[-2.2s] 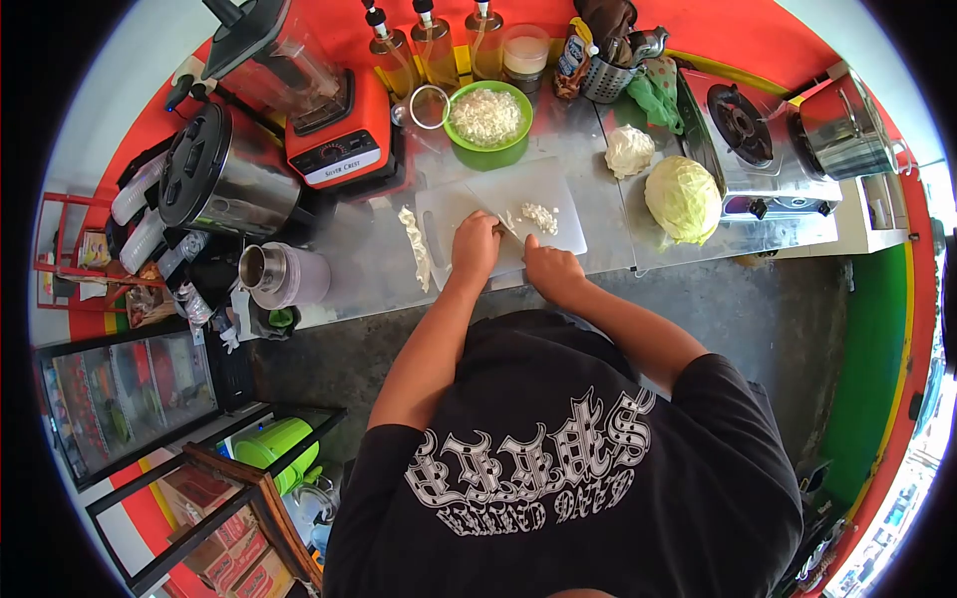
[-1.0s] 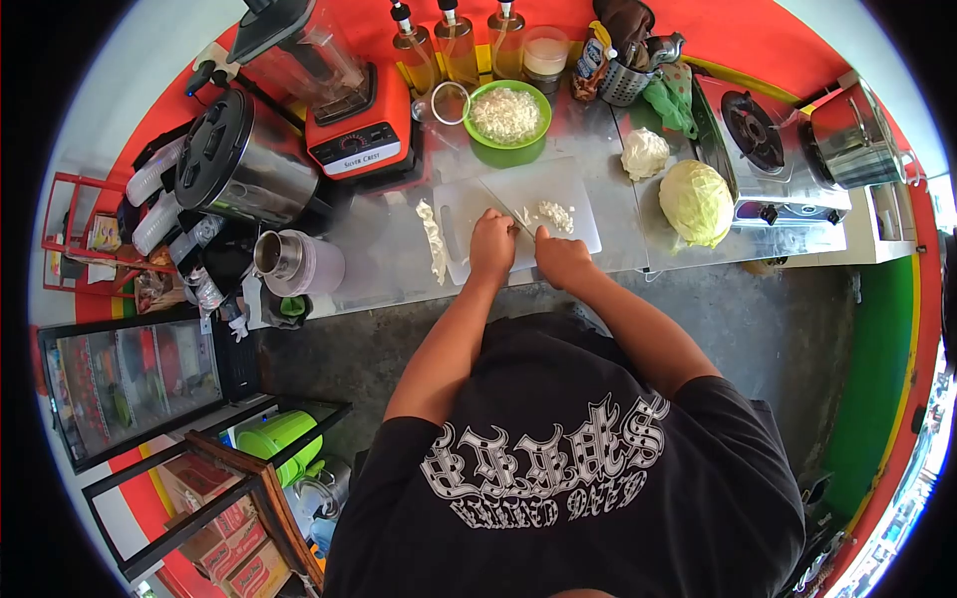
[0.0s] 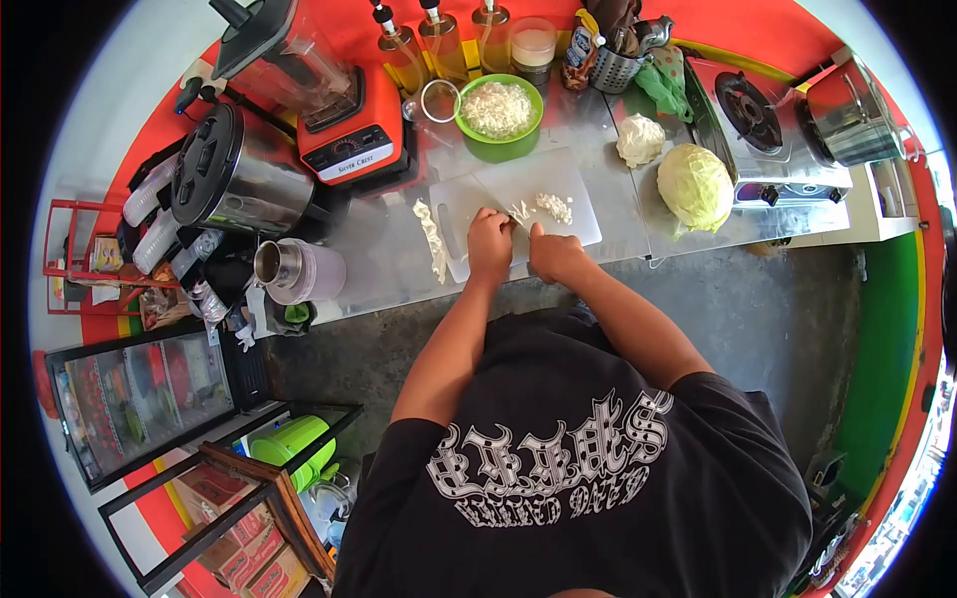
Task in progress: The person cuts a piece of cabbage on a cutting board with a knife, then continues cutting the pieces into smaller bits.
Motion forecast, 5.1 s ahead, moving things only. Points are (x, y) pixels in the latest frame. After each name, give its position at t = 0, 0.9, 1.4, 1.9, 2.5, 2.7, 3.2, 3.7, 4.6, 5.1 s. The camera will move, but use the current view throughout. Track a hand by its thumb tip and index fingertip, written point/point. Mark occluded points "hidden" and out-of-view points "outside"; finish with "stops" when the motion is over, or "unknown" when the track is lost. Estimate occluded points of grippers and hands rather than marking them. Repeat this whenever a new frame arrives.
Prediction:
right hand: (548, 264)/(544, 235) (546, 255)/(542, 232) (545, 259)/(543, 233) (546, 257)/(541, 229) (545, 256)/(541, 234) (544, 260)/(540, 236) (541, 261)/(538, 238) (538, 267)/(537, 241) (529, 267)/(529, 242) (527, 255)/(529, 238)

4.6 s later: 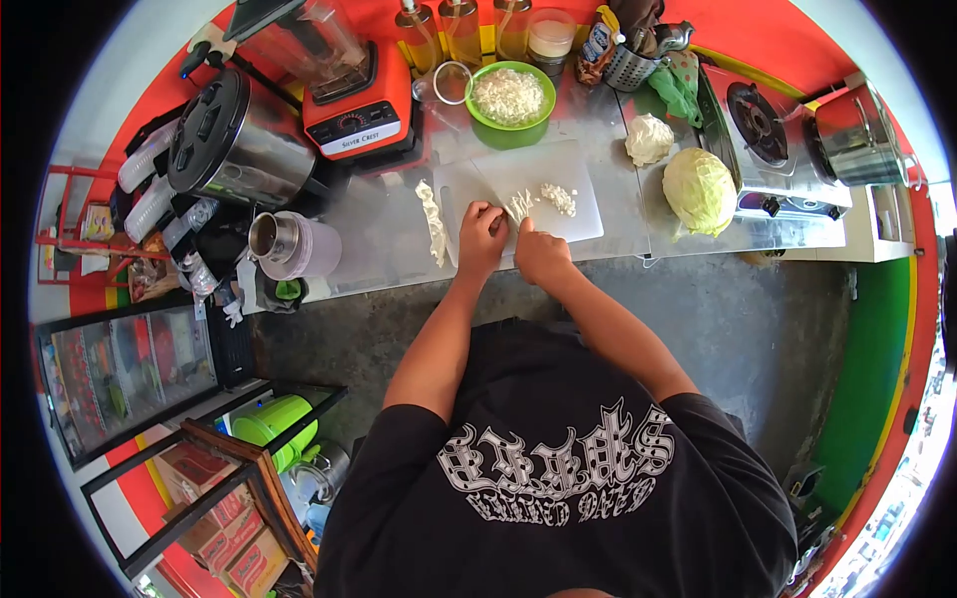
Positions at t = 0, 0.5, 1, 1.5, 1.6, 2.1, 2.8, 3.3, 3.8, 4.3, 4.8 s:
kitchen knife: (507, 211) (501, 200) (502, 204) (532, 202) (522, 204) (512, 202) (506, 205) (508, 206) (507, 209) (504, 206) (502, 201)
right hand: (529, 256)/(532, 232) (529, 244)/(532, 227) (527, 244)/(532, 229) (542, 244)/(556, 234) (532, 241)/(547, 234) (528, 237)/(542, 234) (533, 255)/(537, 241) (529, 248)/(533, 236) (524, 249)/(532, 240) (524, 245)/(531, 236) (515, 237)/(528, 232)

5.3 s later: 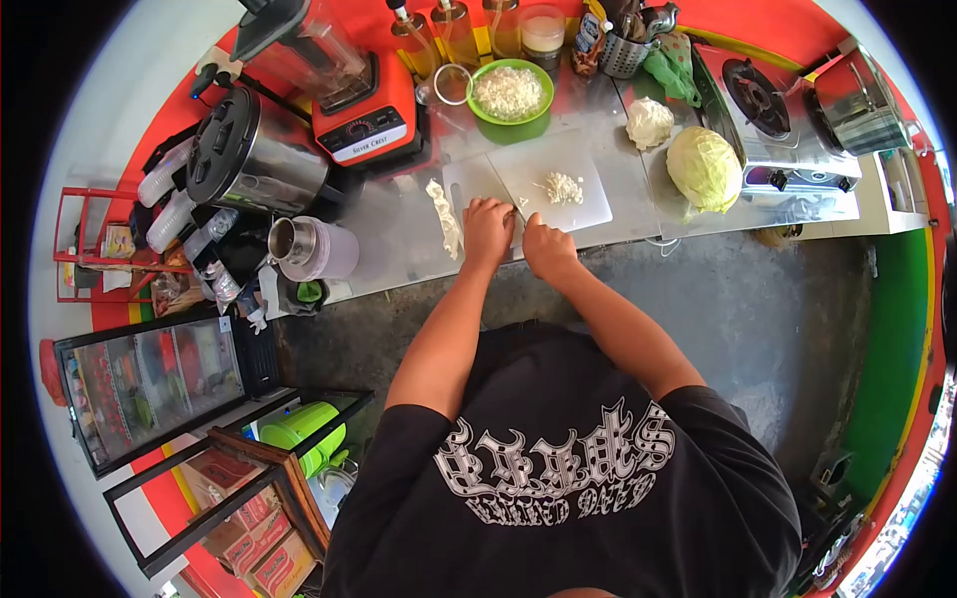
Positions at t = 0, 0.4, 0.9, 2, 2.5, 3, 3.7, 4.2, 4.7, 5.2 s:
kitchen knife: (513, 200) (511, 200) (505, 193) (500, 195) (504, 200) (500, 197) (539, 192) (526, 201) stops
right hand: (533, 237)/(539, 228) (533, 235)/(538, 226) (532, 230)/(536, 218) (519, 225)/(526, 214) (521, 236)/(531, 227) (516, 235)/(530, 227) (549, 223)/(566, 216) (539, 235)/(556, 229) stops

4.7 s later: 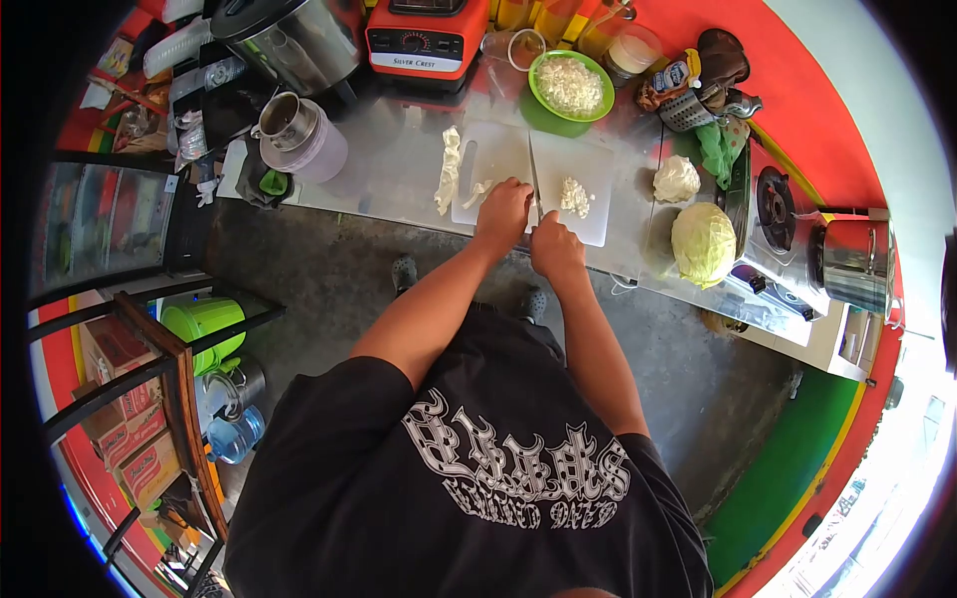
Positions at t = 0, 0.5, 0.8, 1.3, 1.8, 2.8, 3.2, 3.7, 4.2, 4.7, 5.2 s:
left hand: (528, 194)/(528, 196) (523, 194)/(529, 191) (520, 192)/(523, 192) (521, 194)/(523, 193) (520, 196)/(521, 194) (518, 195)/(519, 192) (520, 191)/(520, 190) (517, 193)/(516, 193) (493, 216)/(514, 198) (492, 224)/(515, 204) (466, 202)/(475, 181)

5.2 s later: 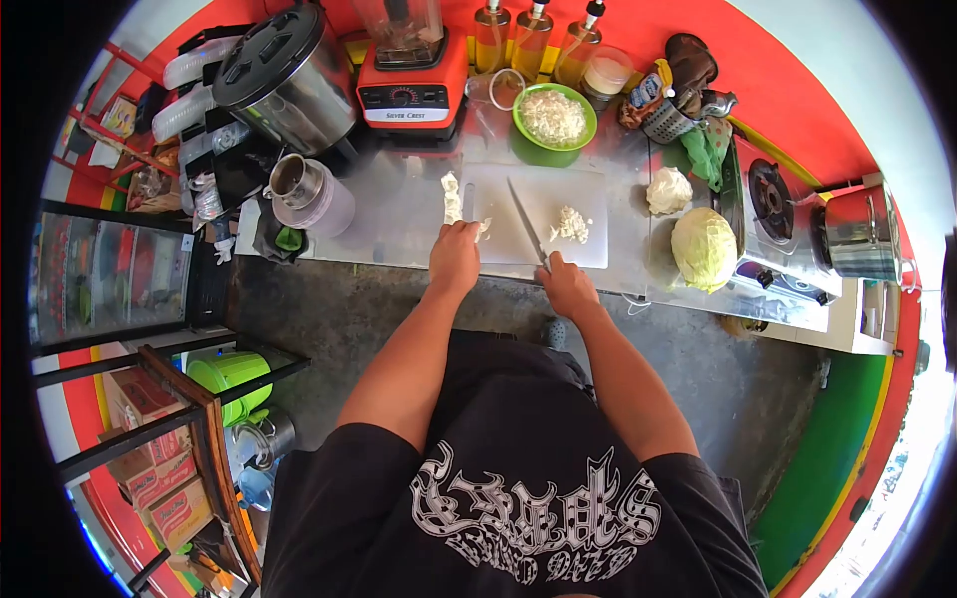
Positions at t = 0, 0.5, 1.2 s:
kitchen knife: (531, 230) (570, 235) (533, 229)
thin scrap of cabbage: (483, 227) (516, 231) (527, 238)
left hand: (470, 243)/(476, 221) (505, 249)/(519, 230) (527, 240)/(528, 238)
right hand: (543, 267)/(556, 264) (572, 274)/(585, 273) (548, 264)/(562, 262)

